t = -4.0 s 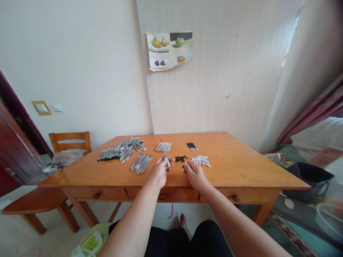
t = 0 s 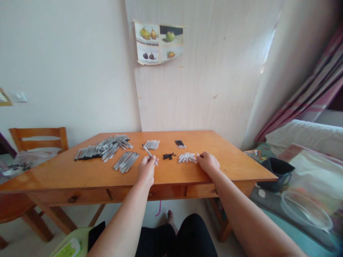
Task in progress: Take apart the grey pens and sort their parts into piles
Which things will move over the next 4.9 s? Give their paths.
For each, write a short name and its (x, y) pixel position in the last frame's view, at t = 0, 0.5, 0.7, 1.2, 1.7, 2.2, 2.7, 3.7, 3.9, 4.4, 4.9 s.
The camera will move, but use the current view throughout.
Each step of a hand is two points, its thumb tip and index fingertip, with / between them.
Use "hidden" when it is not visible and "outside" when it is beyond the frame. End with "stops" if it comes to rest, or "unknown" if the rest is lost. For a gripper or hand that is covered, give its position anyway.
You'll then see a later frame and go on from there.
grey pen: (150, 153) (152, 153) (151, 151) (166, 157) (170, 153) (155, 155) stops
left hand: (156, 155)/(154, 159) (158, 156)/(156, 159) (157, 155)/(156, 158) (166, 161)/(167, 159) (163, 158)/(161, 154) (157, 155)/(159, 157) (158, 156)/(160, 158) stops
right hand: (198, 157)/(200, 159) (199, 155)/(200, 161) (201, 154)/(201, 160) (183, 151)/(182, 161) (179, 154)/(177, 161) (167, 158)/(165, 165) (165, 160)/(165, 166) (164, 161)/(164, 167) (164, 163)/(165, 167) stops

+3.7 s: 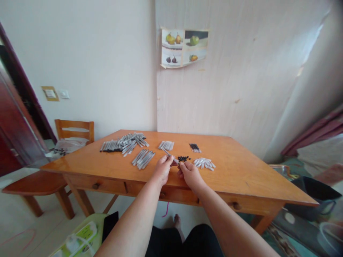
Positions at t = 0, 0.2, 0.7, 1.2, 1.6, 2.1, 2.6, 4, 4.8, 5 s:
grey pen: (171, 156) (172, 157) (172, 159) (172, 157) (172, 157) (171, 157) (171, 157) (172, 155) (165, 152) (164, 152)
right hand: (180, 162)/(179, 169) (179, 165)/(179, 169) (178, 166)/(179, 169) (178, 167)/(179, 169) (179, 166)/(178, 169) (178, 167)/(178, 170) (178, 168)/(178, 171) (180, 164)/(181, 165) (192, 158)/(192, 160) (192, 160)/(192, 161)

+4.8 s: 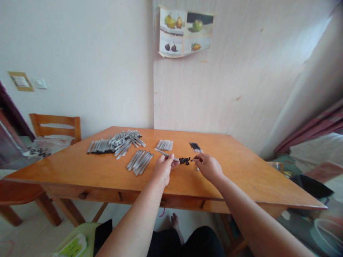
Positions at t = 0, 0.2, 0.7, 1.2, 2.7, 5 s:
grey pen: (165, 154) (164, 155) (165, 154) (165, 154) (162, 153) (159, 136)
black ink refill: (197, 158) (195, 161) (196, 160) (199, 157) (201, 149) hidden
left hand: (174, 154)/(173, 157) (174, 154)/(172, 157) (174, 155)/(172, 158) (174, 155)/(173, 158) (171, 153)/(169, 157) (157, 143)/(156, 145)
right hand: (195, 160)/(195, 162) (195, 162)/(194, 163) (194, 160)/(193, 160) (197, 159)/(196, 160) (205, 151)/(206, 154) (205, 144)/(205, 149)

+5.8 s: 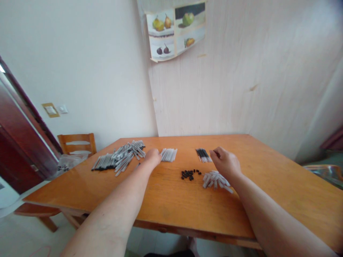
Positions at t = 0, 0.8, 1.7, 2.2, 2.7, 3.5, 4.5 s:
grey pen: hidden hidden (151, 173) (163, 166) (181, 152) (184, 154) (167, 150)
left hand: (160, 156)/(159, 157) (155, 154)/(154, 157) (152, 176)/(150, 178) (165, 162)/(164, 166) (182, 149)/(181, 149) (186, 152)/(186, 154) (174, 150)/(173, 151)
right hand: (211, 152)/(213, 157) (212, 152)/(214, 157) (212, 153)/(214, 157) (209, 153)/(210, 158) (196, 159)/(195, 167) (194, 163)/(199, 168) (222, 168)/(222, 171)

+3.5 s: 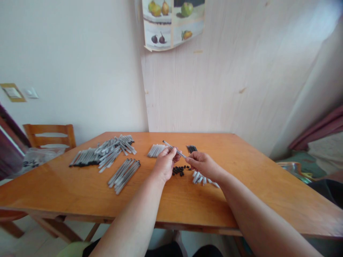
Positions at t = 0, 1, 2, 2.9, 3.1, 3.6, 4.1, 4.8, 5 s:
grey pen: (176, 150) (158, 146) (172, 149) stops
left hand: (178, 148)/(177, 150) (166, 146)/(164, 147) (174, 151)/(171, 146) (178, 150)/(176, 149) (178, 149)/(176, 149) (177, 148)/(175, 151) stops
right hand: (185, 159)/(190, 164) (211, 164)/(211, 168) (189, 158)/(191, 163) (183, 161)/(185, 167) (185, 160)/(186, 166) (184, 158)/(185, 166) (183, 160)/(185, 166) (185, 159)/(186, 163) (184, 160)/(187, 161)

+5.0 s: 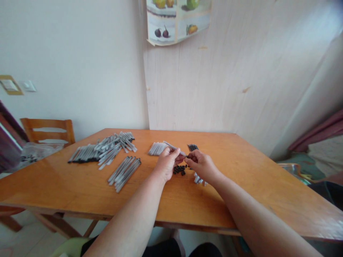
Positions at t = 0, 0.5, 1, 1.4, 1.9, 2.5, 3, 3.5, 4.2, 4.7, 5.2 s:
grey pen: (175, 149) (175, 150) (175, 150) (175, 150) (169, 150) (168, 151) (174, 151) (160, 146) (152, 147) (155, 145) (157, 142)
black ink refill: hidden hidden hidden hidden hidden hidden (185, 156) (178, 152) (201, 153) (198, 151) (198, 150)
left hand: (181, 148)/(178, 151) (181, 148)/(177, 151) (181, 149)/(177, 152) (180, 149)/(177, 152) (174, 148)/(172, 150) (174, 148)/(172, 151) (179, 150)/(177, 152) (167, 145)/(165, 147) (160, 145)/(159, 148) (165, 147)/(161, 147) (164, 149)/(162, 147)
right hand: (186, 159)/(188, 160) (187, 157)/(187, 162) (187, 158)/(188, 161) (188, 159)/(188, 161) (191, 170)/(190, 168) (188, 168)/(189, 167) (189, 158)/(188, 160) (193, 159)/(192, 161) (205, 154)/(206, 157) (202, 155)/(204, 158) (203, 153)/(204, 155)

